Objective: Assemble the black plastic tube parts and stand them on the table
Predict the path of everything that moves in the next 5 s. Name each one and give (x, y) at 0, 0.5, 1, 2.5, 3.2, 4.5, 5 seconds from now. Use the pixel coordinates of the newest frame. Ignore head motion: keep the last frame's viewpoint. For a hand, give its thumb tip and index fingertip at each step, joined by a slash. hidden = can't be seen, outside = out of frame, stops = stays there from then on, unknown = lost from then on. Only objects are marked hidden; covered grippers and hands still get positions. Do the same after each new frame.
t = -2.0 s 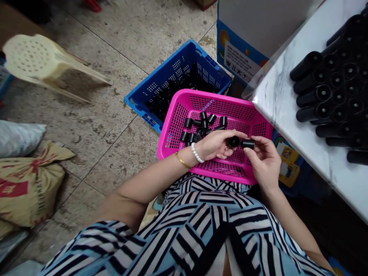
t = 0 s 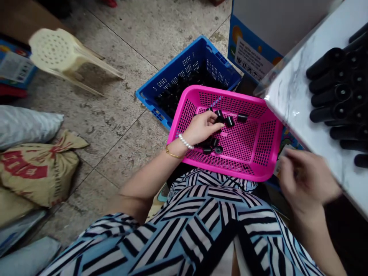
bunch of black plastic tubes: hidden (182, 115) (184, 125) (206, 148) (191, 144) hidden hidden
left hand: (223, 126)/(222, 122) (188, 116)/(186, 114) (189, 128)/(188, 123) (212, 151)/(215, 140) (200, 144)/(199, 144) (212, 140)/(205, 137) (212, 155)/(210, 147)

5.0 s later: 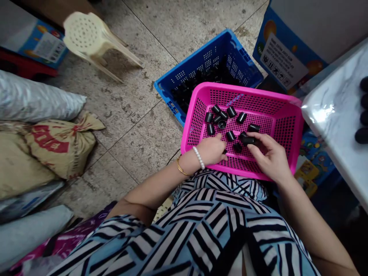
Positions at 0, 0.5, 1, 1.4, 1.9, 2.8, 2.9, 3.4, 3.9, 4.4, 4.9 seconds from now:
bunch of black plastic tubes: hidden (232, 145) (230, 146) (234, 152) (229, 160) (223, 147) (223, 151) (216, 140) (227, 145) (232, 150) (233, 148)
black plastic tube part: hidden hidden hidden hidden hidden hidden hidden hidden (241, 153) (243, 142) (303, 171)
left hand: (226, 156)/(224, 147) (232, 150)/(235, 140) (233, 152)/(235, 142) (240, 158)/(241, 149) (238, 172)/(239, 158) (235, 154)/(236, 146) (236, 157)/(240, 148) (229, 140)/(231, 139) (234, 151)/(236, 137) (241, 161)/(238, 146) (239, 157)/(239, 148)
right hand: (251, 144)/(248, 134) (248, 149)/(246, 137) (247, 150)/(245, 138) (240, 155)/(234, 144) (240, 160)/(239, 165) (233, 155)/(229, 147) (234, 156)/(230, 145) (241, 145)/(243, 141) (230, 159)/(228, 136) (247, 143)/(242, 131) (239, 159)/(234, 142)

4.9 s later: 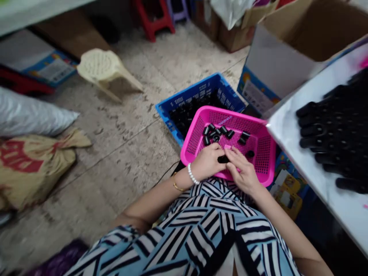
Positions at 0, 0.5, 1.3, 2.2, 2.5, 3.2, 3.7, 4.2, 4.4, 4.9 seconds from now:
bunch of black plastic tubes: (223, 159) (252, 148) (278, 124) (295, 123) stops
black plastic tube part: (271, 168) (336, 195) (361, 197) (365, 198) (356, 195) (356, 195) hidden hidden hidden hidden
bunch of black plastic tubes: hidden hidden hidden hidden hidden hidden hidden (241, 167) (240, 167) (236, 176)
left hand: (228, 164)/(227, 157) (265, 154)/(271, 150) (288, 112)/(288, 115) (302, 122)/(301, 104) (232, 127)/(232, 127) (234, 136)/(237, 127) (238, 168)/(239, 165) (244, 175)/(251, 166) (243, 173)/(250, 166) (241, 180)/(244, 174)
right hand: (227, 165)/(223, 152) (323, 193)/(333, 185) (350, 200)/outside (353, 202)/outside unknown

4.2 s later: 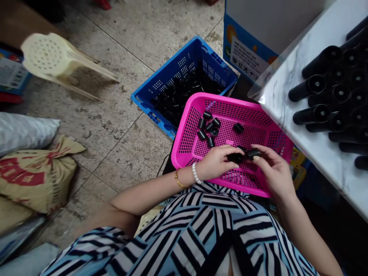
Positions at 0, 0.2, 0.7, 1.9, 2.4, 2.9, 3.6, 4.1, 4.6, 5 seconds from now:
bunch of black plastic tubes: (235, 157) (233, 157) (230, 167) (229, 168) (194, 153) (190, 154) hidden hidden (195, 152) (206, 155)
left hand: (238, 165)/(246, 155) (237, 164)/(245, 154) (236, 171)/(239, 164) (229, 169)/(237, 156) (189, 137)/(193, 138) (187, 139)/(191, 140) (195, 140)/(199, 142) (198, 142)/(202, 143) (207, 147)/(206, 145) (216, 153)/(216, 150)
right hand: (254, 157)/(253, 146) (251, 160)/(251, 147) (242, 170)/(246, 156) (227, 183)/(227, 159) (225, 151)/(223, 143) (243, 122)/(241, 122) (234, 132)/(239, 130) (250, 105)/(244, 108) (242, 99)/(242, 88) (212, 122)/(203, 113)

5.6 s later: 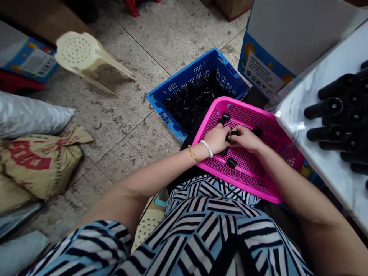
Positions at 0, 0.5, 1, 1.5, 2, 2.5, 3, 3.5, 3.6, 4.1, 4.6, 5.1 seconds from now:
bunch of black plastic tubes: (228, 138) (221, 141) (226, 142) (212, 139) (196, 136) (213, 144) (220, 144) (218, 145) (208, 146) (210, 148) (228, 172) (211, 171)
left hand: (229, 143)/(228, 136) (232, 149)/(227, 139) (235, 148)/(228, 142) (220, 138)/(223, 130) (205, 133)/(205, 126) (220, 143)/(222, 135) (225, 146)/(224, 137) (223, 148)/(222, 139) (220, 151)/(216, 140) (217, 152)/(215, 143) (230, 176)/(234, 169) (220, 181)/(221, 168)
right hand: (228, 139)/(232, 134) (234, 128)/(229, 126) (229, 140)/(224, 134) (237, 129)/(235, 121) (235, 131)/(230, 130) (222, 143)/(223, 141) (231, 143)/(228, 125) (237, 138)/(233, 133) (240, 134)/(237, 127) (224, 137)/(222, 132) (224, 136)/(219, 130) (246, 136)/(244, 128)

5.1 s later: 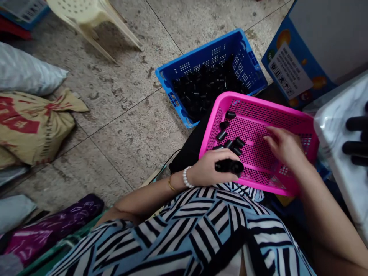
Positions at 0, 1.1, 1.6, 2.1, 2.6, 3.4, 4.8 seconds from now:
bunch of black plastic tubes: (229, 166) (230, 156) (229, 160) (236, 170) (229, 163) (240, 169) (295, 205)
black plastic tube part: hidden hidden hidden hidden hidden (261, 168) (351, 225)
left hand: (239, 178)/(242, 165) (238, 161)/(235, 151) (236, 165)/(235, 157) (239, 175)/(246, 168) (234, 168)/(237, 162) (245, 179)/(251, 171) (301, 218)/(317, 211)
right hand: (266, 135)/(264, 126) (245, 142)/(242, 131) (236, 170)/(231, 155) (226, 119)/(224, 111) (235, 149)/(234, 142) (257, 171)/(248, 153) (353, 223)/(366, 202)

